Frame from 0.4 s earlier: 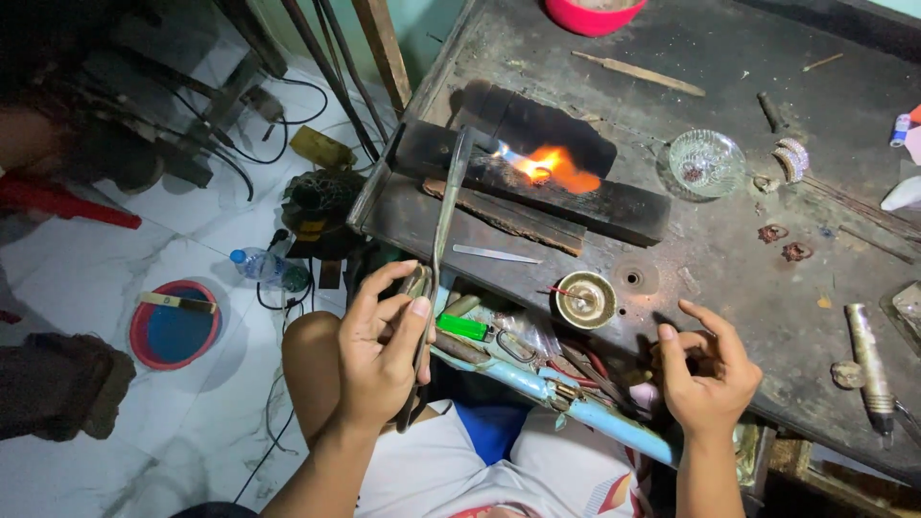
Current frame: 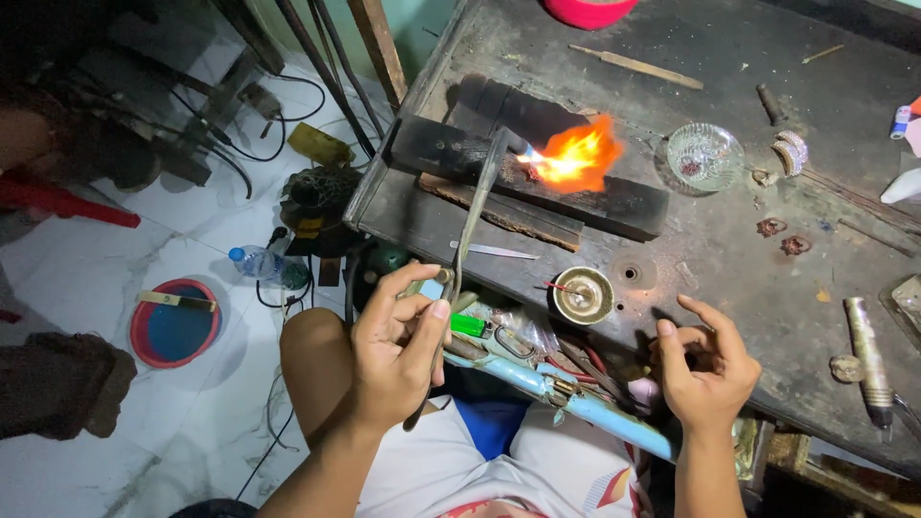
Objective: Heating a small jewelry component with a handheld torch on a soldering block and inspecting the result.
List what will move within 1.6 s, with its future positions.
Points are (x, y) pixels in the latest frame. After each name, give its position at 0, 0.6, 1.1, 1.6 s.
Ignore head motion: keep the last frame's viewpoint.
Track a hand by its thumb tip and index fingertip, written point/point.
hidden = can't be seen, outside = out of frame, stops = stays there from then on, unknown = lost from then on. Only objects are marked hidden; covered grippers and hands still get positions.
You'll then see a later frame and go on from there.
handheld metal gas torch: (466, 235) (462, 235) (446, 232) (444, 231)
left hand: (440, 307)/(439, 274) (437, 305)/(436, 275) (425, 304)/(421, 269) (423, 309)/(421, 273)

